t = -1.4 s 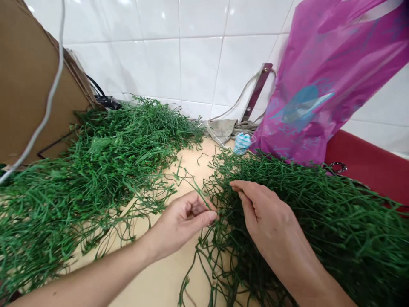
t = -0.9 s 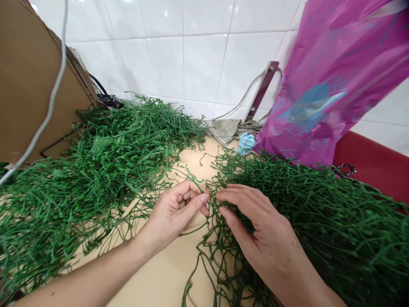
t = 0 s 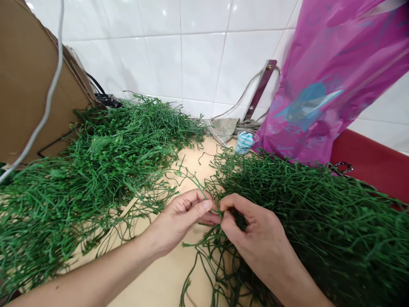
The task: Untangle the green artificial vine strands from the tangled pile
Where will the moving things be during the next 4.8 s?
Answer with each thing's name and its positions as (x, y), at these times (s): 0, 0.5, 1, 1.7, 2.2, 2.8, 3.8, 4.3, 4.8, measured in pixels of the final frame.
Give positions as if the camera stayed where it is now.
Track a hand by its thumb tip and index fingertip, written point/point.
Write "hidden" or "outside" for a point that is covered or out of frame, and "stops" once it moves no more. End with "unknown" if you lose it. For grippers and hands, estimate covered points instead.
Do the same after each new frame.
green artificial vine strand: (201, 190) (196, 185) (195, 183) (196, 187) (198, 185) (193, 181) (181, 188) (184, 192) (184, 200)
left hand: (215, 201)/(212, 208) (205, 195)/(205, 205) (203, 193)/(208, 200) (210, 195)/(213, 199) (199, 185)/(203, 190) (196, 181)/(200, 183) (211, 191)/(195, 190) (208, 188)/(193, 192) (214, 205)/(210, 208)
right hand: (229, 211)/(224, 220) (221, 207)/(213, 198) (216, 206)/(218, 178) (227, 200)/(218, 212) (241, 194)/(226, 180) (211, 212)/(206, 197) (223, 201)/(222, 199) (222, 216)/(218, 224) (212, 213)/(203, 199)

